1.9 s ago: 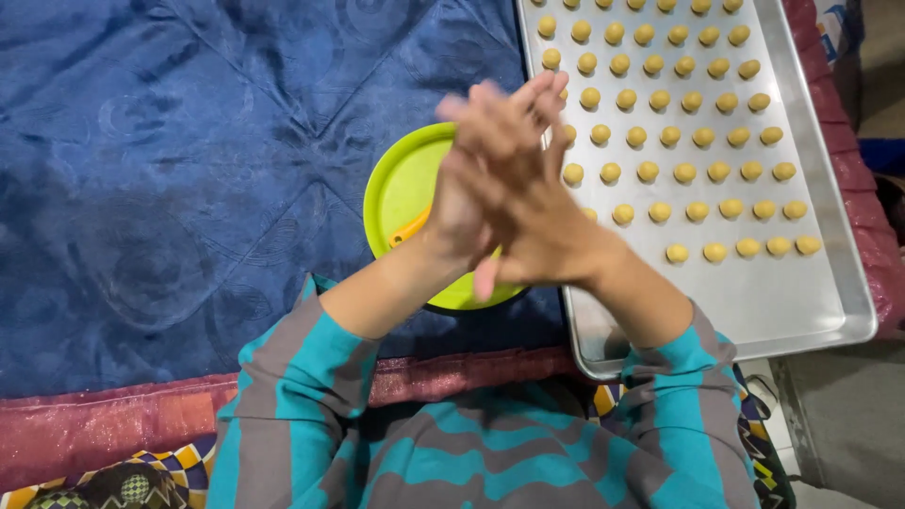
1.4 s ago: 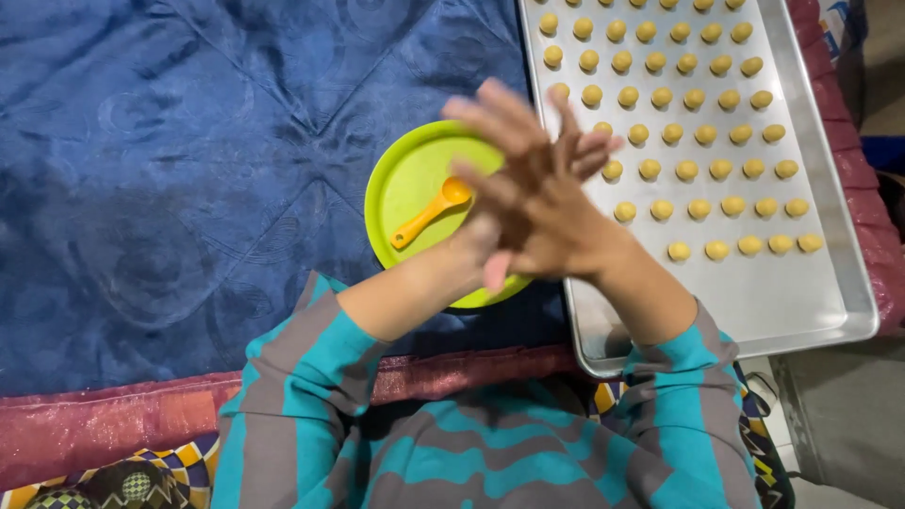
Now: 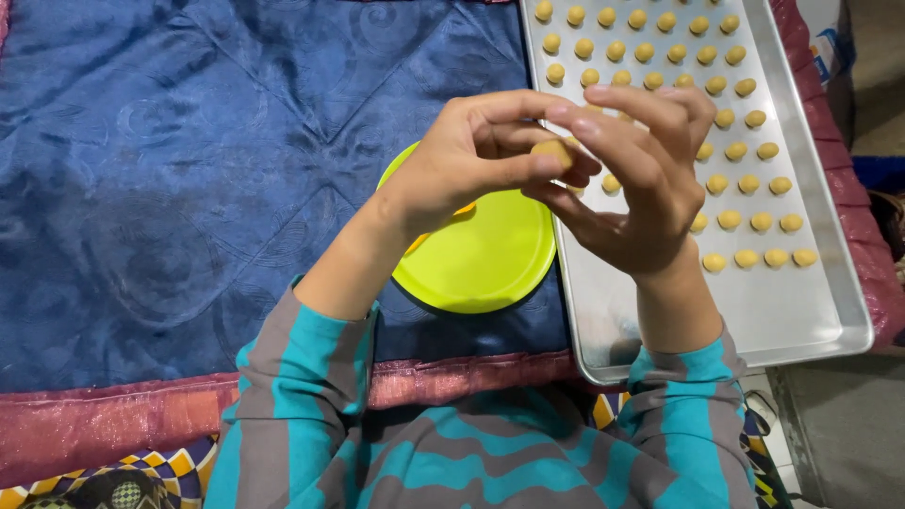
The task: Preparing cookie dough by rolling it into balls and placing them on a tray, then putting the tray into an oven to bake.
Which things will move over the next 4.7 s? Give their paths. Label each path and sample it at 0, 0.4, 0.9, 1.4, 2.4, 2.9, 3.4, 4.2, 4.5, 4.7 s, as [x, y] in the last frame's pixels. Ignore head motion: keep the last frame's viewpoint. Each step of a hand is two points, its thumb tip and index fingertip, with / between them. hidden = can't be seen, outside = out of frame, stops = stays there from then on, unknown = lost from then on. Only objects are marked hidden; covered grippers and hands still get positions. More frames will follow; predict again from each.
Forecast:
yellow dough ball: [552, 156] [555, 163] [546, 165] [547, 169] [547, 176] [547, 175] [549, 177] [549, 174] stops
left hand: [553, 171]/[579, 122] [548, 178]/[570, 125] [552, 187]/[568, 131] [549, 182]/[574, 134] [543, 176]/[571, 133] [543, 181]/[571, 139] [543, 182]/[575, 136] [541, 176]/[565, 135] [534, 165]/[575, 138] [541, 174]/[565, 135]
right hand: [523, 156]/[566, 132] [522, 158]/[560, 150] [532, 152]/[567, 163] [533, 149]/[568, 164] [528, 145]/[550, 159] [530, 147]/[557, 163] [529, 149]/[556, 164] [523, 146]/[555, 160] [535, 149]/[565, 160] [519, 153]/[562, 156]

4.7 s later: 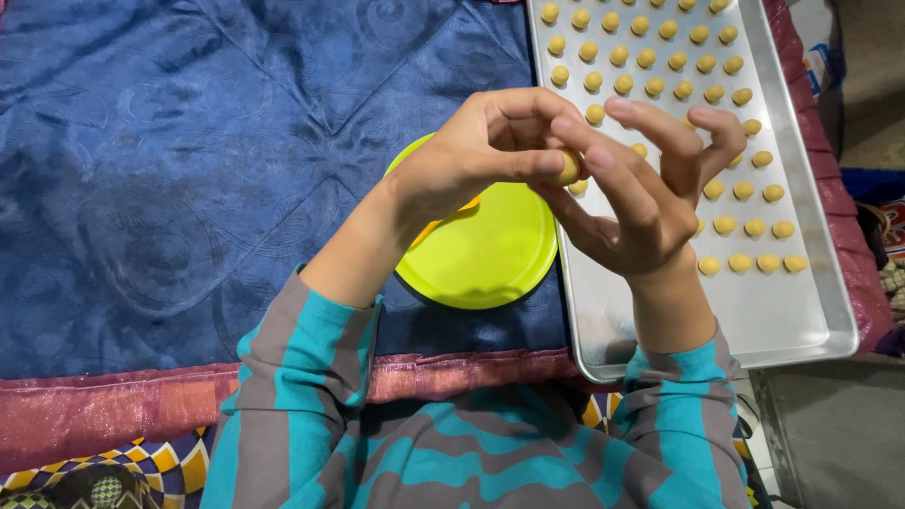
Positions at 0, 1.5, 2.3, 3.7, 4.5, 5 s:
yellow dough ball: [563, 167] [562, 176] [663, 247] [633, 253] [620, 263] [610, 258]
metal baking tray: [725, 180] [725, 180] [725, 180] [725, 180] [682, 150] [699, 146]
lime green plate: [470, 219] [470, 219] [470, 219] [470, 219] [388, 173] [424, 159]
left hand: [557, 171]/[581, 132] [569, 189]/[591, 140] [599, 216]/[644, 158] [468, 115]/[483, 89] [327, 125]/[333, 91] [557, 199]/[539, 193]
right hand: [531, 149]/[579, 152] [555, 207]/[565, 141] [675, 257]/[675, 236] [641, 256]/[638, 239] [793, 248]/[815, 225] [805, 233]/[803, 237]

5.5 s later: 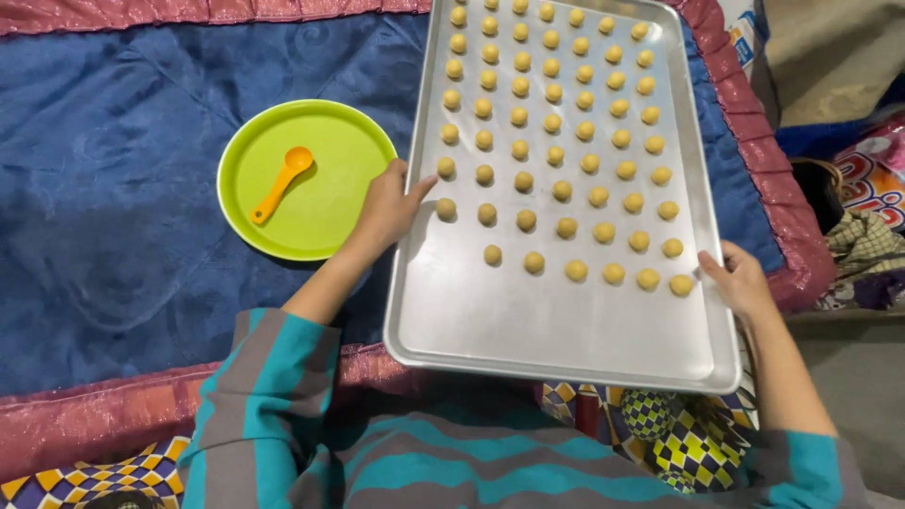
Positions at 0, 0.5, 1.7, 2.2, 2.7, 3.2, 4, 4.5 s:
yellow dough ball: [492, 254] [458, 299] [425, 309] [370, 265] [331, 250] [336, 245] [349, 250] [331, 254]
metal baking tray: [557, 170] [545, 198] [527, 173] [434, 118] [362, 108] [376, 100] [425, 86] [385, 89]
left hand: [432, 180]/[414, 177] [394, 228]/[373, 230] [342, 238]/[329, 234] [273, 197]/[261, 197] [220, 175]/[207, 172] [216, 175]/[206, 166] [242, 171]/[228, 157] [218, 178]/[207, 166]
right hand: [702, 258]/[701, 251] [668, 267]/[669, 271] [650, 263]/[640, 241] [587, 204]/[597, 214] [557, 194]/[565, 203] [572, 186]/[565, 168] [583, 207]/[576, 185] [565, 219]/[557, 200]

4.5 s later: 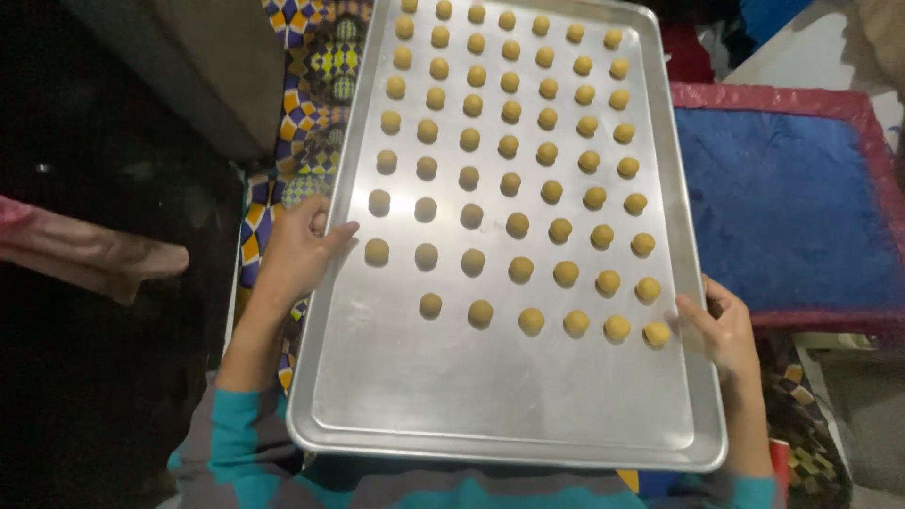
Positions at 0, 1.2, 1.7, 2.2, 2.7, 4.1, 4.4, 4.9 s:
yellow dough ball: [430, 304] [483, 301] [500, 285] [489, 249] [521, 221] [502, 120] [503, 91] [505, 52]
metal baking tray: [509, 205] [560, 193] [575, 170] [564, 150] [609, 126] [572, 45] [567, 21] [561, 2]
left hand: [350, 237]/[343, 224] [402, 246]/[390, 236] [423, 227]/[410, 216] [416, 193]/[407, 183] [458, 159]/[453, 148] [448, 65]/[438, 66] [445, 44]/[430, 49] [459, 6]/[442, 8]
right hand: [681, 311]/[674, 286] [727, 256]/[720, 229] [725, 231]/[718, 208] [707, 223]/[702, 209] [746, 218]/[740, 206] [699, 104]/[707, 111] [688, 63]/[703, 72] [669, 34]/[690, 48]

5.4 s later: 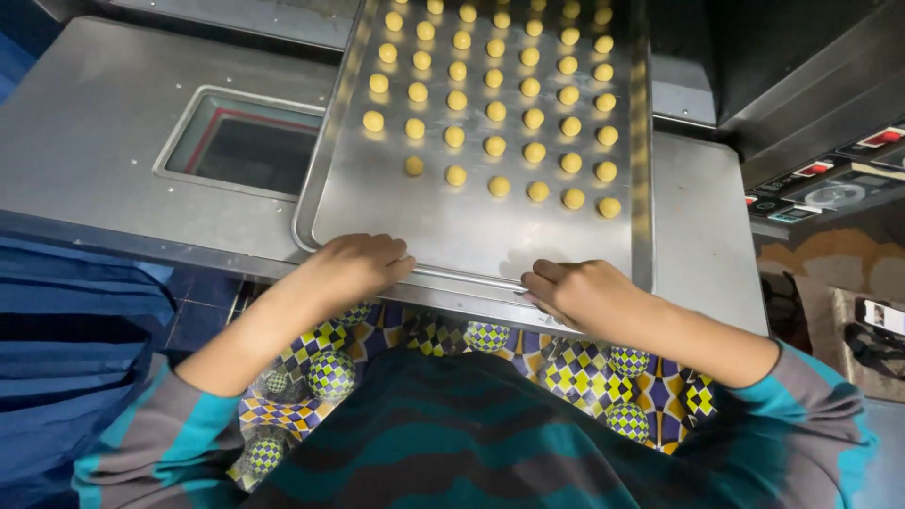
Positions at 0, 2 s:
metal baking tray: [488, 113] [464, 88]
left hand: [392, 275]/[403, 261] [334, 406]/[351, 389]
right hand: [529, 292]/[533, 285] [538, 430]/[513, 440]

